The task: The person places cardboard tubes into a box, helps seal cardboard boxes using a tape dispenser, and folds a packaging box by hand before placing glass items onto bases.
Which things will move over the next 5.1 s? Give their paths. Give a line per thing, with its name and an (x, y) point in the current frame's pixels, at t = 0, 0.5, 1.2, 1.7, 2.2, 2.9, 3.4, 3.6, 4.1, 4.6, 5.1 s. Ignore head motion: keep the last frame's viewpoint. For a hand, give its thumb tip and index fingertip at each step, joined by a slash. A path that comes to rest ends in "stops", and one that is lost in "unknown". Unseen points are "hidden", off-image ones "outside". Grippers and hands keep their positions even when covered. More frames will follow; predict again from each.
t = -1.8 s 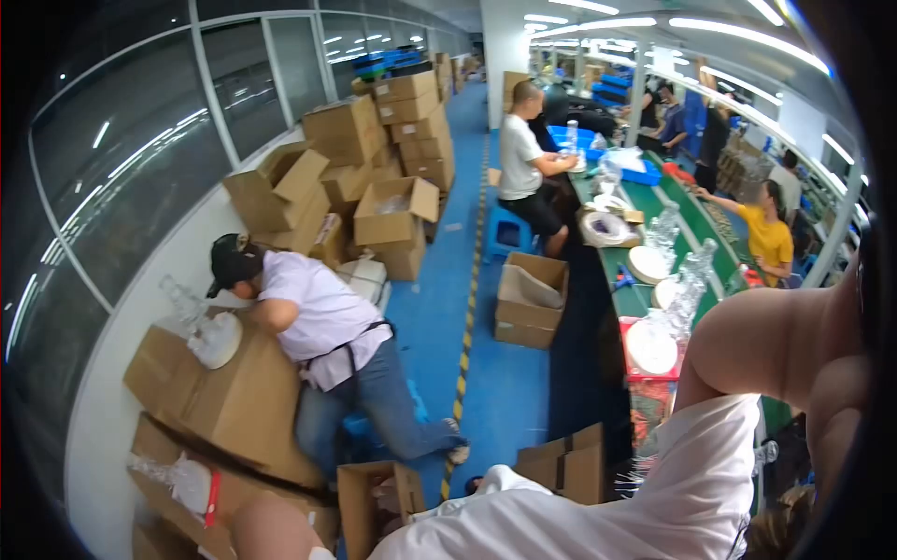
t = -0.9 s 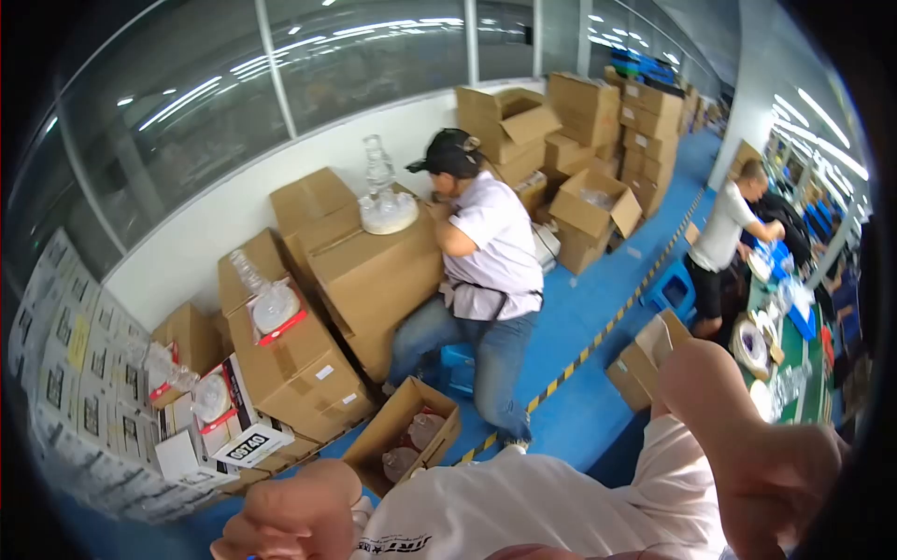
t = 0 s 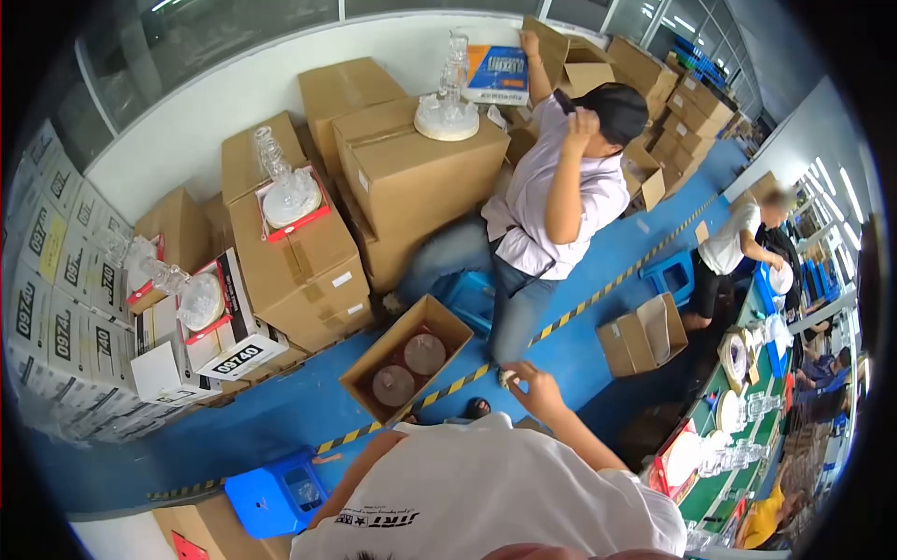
brown cardboard tube: hidden hidden hidden (516, 267) (523, 293) (533, 299) (369, 370) (376, 378) (381, 382) (383, 383) (391, 375)
brown cardboard tube: hidden hidden hidden (542, 303) (525, 326) (495, 313) (427, 344) (430, 325) (430, 342) stops
left hand: (410, 444)/(409, 441) (410, 434)/(407, 433) (449, 274)/(450, 257) (504, 274)/(509, 260) (505, 306)/(507, 301) (511, 328)/(505, 313) (374, 387)/(369, 386) (380, 392)/(375, 391) (388, 391)/(383, 394) (393, 390)/(384, 394) (398, 383)/(375, 374)
right hand: (507, 390)/(507, 373) (502, 411)/(507, 409) (659, 246)/(666, 222) (567, 303)/(561, 296) (527, 325)/(528, 318) (534, 337)/(531, 317) (452, 341)/(438, 333) (445, 320)/(437, 314) (440, 334)/(437, 330) stops

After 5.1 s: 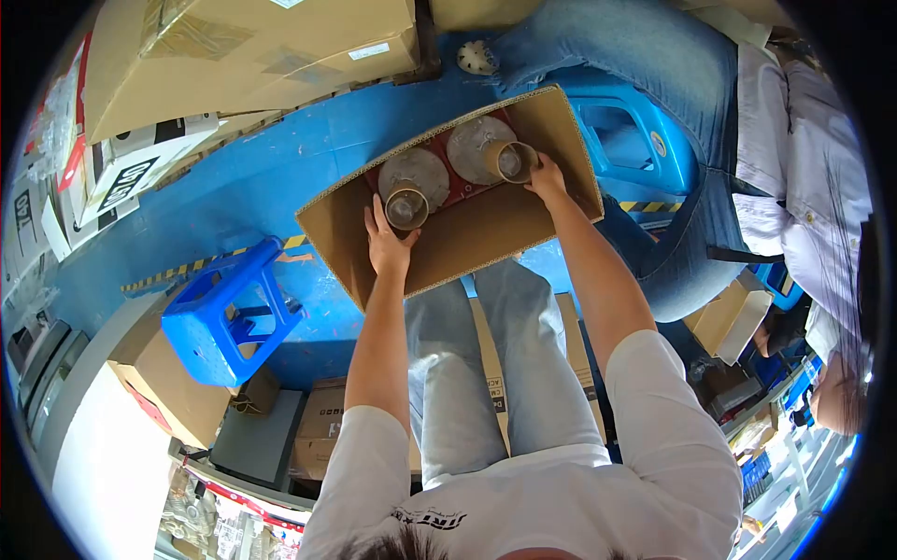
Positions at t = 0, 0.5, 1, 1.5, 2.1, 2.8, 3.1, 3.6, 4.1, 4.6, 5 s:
brown cardboard tube: (406, 206) (405, 203) (398, 209) (396, 208) (385, 213) stops
brown cardboard tube: (509, 161) (509, 159) (508, 159) (506, 161) (478, 165) stops
left hand: (415, 229)/(375, 200) (379, 219)/(358, 209) (378, 221)/(370, 212) (380, 218)/(369, 212) (330, 261)/(309, 248) (333, 164)/(327, 161) (310, 200)/(292, 182) (357, 262)/(344, 244) (380, 249)/(349, 234) (388, 246)/(357, 231) (394, 233)/(360, 224)
right hand: (529, 166)/(532, 153) (530, 165)/(529, 151) (532, 161)/(531, 149) (528, 153)/(536, 149) (544, 194)/(547, 177) (410, 292)/(413, 276) (412, 302)/(415, 282) (417, 300)/(405, 288) (416, 305)/(410, 293) (412, 315)/(414, 299) (474, 302)/(474, 296)

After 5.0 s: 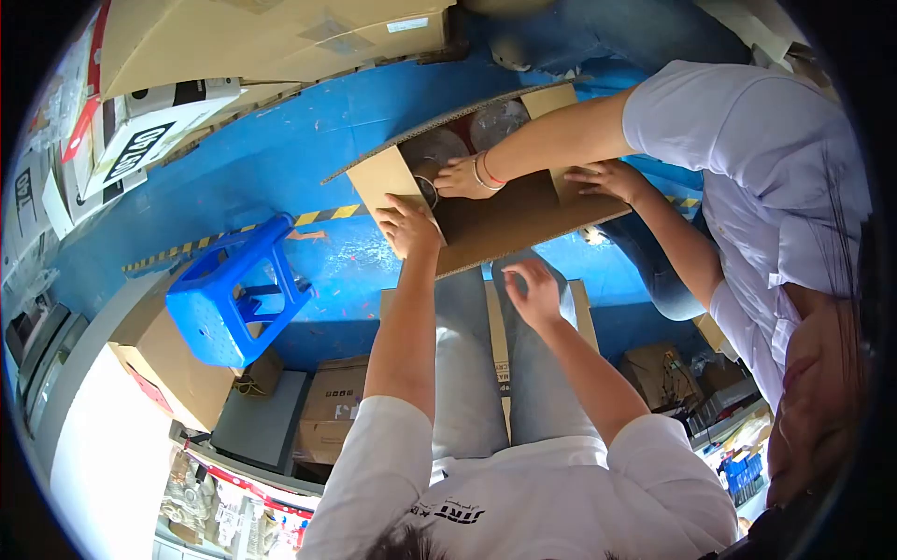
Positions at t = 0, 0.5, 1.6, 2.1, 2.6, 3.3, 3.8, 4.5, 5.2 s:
long cardboard box marked OPEN THIS END: (484, 179) (480, 180) (489, 180) (479, 186) (478, 185) (476, 176) (470, 166) (478, 170) (523, 222)
left hand: (419, 209)/(385, 199) (419, 211)/(384, 198) (417, 215)/(386, 199) (425, 241)/(396, 210) (412, 228)/(390, 203) (412, 225)/(391, 198) (392, 218)/(382, 215) (420, 207)/(414, 178) (422, 232)/(417, 219)
right hand: (505, 281)/(506, 275) (470, 218)/(464, 200) (505, 254)/(508, 247) (477, 259)/(475, 262) (467, 257)/(459, 259) (459, 236)/(451, 245) (440, 200)/(438, 223) (482, 285)/(483, 286) (541, 512)/(547, 507)

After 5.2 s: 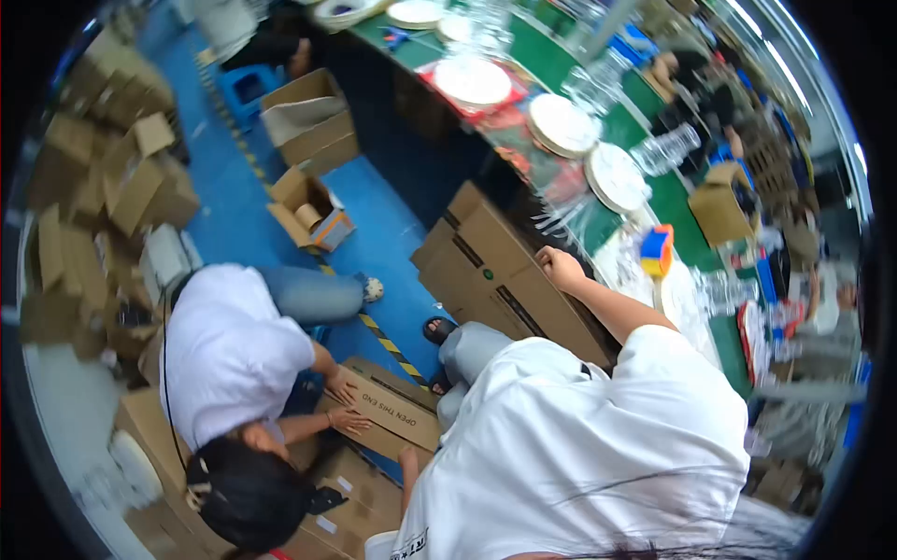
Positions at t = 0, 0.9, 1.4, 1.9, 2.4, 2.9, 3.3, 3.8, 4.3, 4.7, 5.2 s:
blue and orange tape dispenser: (656, 251) (674, 241) (656, 261) (546, 318) (447, 444) (428, 421) (394, 442) (409, 463) (391, 464) (370, 451) (389, 422)
left hand: (414, 444)/(412, 445) (371, 389)/(373, 386) (494, 264)/(498, 264) (442, 321)/(470, 326) (372, 439)/(379, 440) (315, 507)/(330, 511) (335, 514)/(349, 516) (400, 496)/(406, 495) (387, 488)/(391, 485) (373, 489)/(375, 487) (395, 502)/(397, 499)
right hand: (547, 264)/(540, 258) (668, 255)/(673, 260) (657, 243)/(634, 235) (569, 252)/(553, 270) (478, 359)/(480, 351) (427, 341)/(430, 349) (383, 377)/(387, 395) (402, 437)/(409, 412) (384, 444)/(388, 422) (368, 438)/(365, 424) (387, 460)/(394, 467)

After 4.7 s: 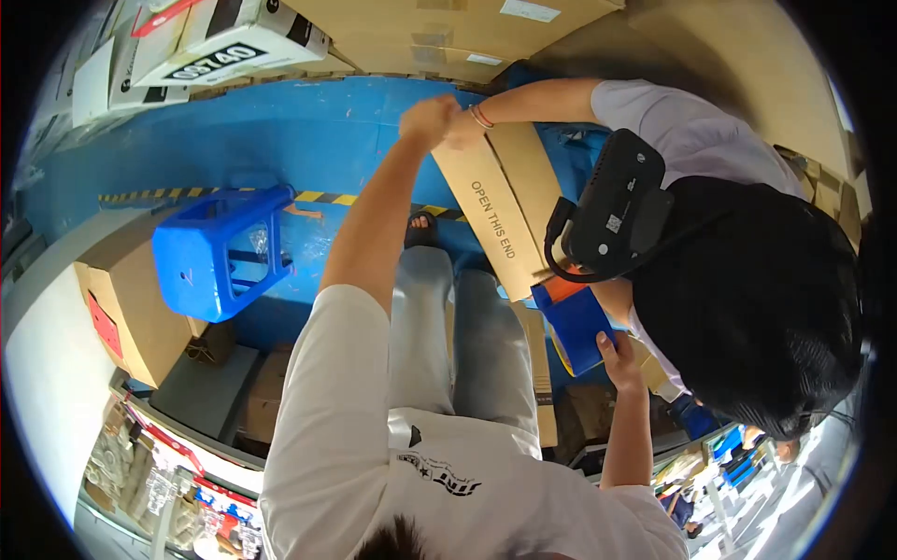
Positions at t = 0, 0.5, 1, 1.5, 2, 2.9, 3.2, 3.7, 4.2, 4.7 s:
blue and orange tape dispenser: (575, 321) (553, 335) (544, 321) (560, 303) (562, 297) (562, 263) (556, 255) (551, 253) (552, 256) (551, 263)
left hand: (448, 107)/(443, 108) (387, 102)/(387, 106) (394, 105)/(392, 110) (467, 85)/(462, 87) (461, 78)/(457, 81) (467, 86)/(465, 89) (464, 93)/(460, 99) (456, 110)/(451, 102) (432, 108)/(433, 99) (499, 215)/(488, 179)
right hand: (572, 308)/(572, 293) (447, 147)/(424, 136) (451, 144)/(429, 133) (461, 138)/(441, 126) (567, 302)/(570, 300) (580, 271)/(579, 281) (575, 260)/(571, 272) (566, 261)/(563, 272) (569, 266)/(566, 273) (569, 269)/(565, 277)

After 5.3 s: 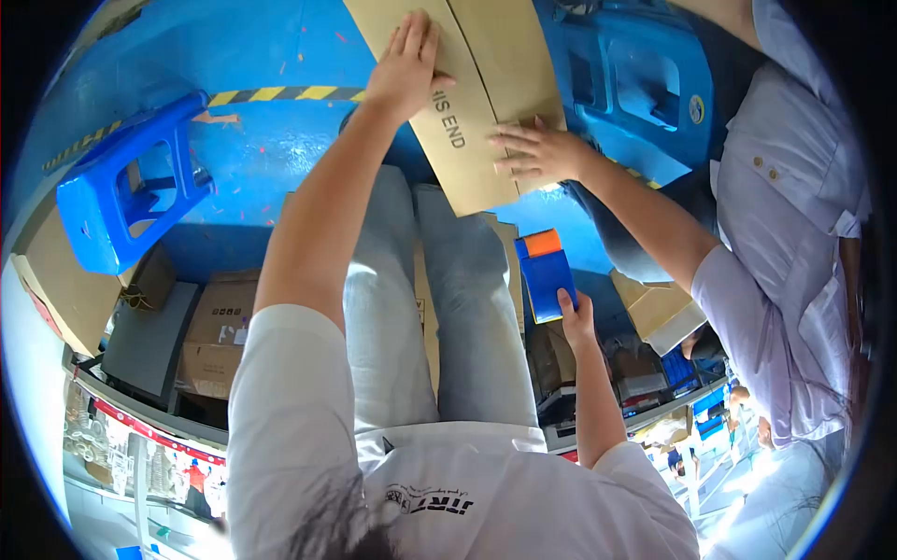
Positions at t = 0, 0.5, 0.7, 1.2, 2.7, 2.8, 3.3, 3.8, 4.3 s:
blue and orange tape dispenser: (545, 274) (544, 275) (542, 279) (544, 279) (531, 227) (529, 228) (523, 221) (549, 291) (531, 304)
left hand: (452, 77)/(434, 25) (448, 74)/(431, 25) (448, 75)/(432, 25) (448, 75)/(431, 26) (438, 71)/(427, 26) (438, 71)/(427, 27) (438, 72)/(427, 28) (424, 74)/(399, 33) (461, 167)/(477, 176)
right hand: (561, 288)/(556, 299) (555, 289)/(552, 300) (553, 290)/(549, 301) (554, 291)/(550, 302) (539, 219)/(543, 232) (539, 218)/(540, 232) (533, 201)/(537, 213) (546, 287)/(559, 289) (536, 349)/(544, 326)

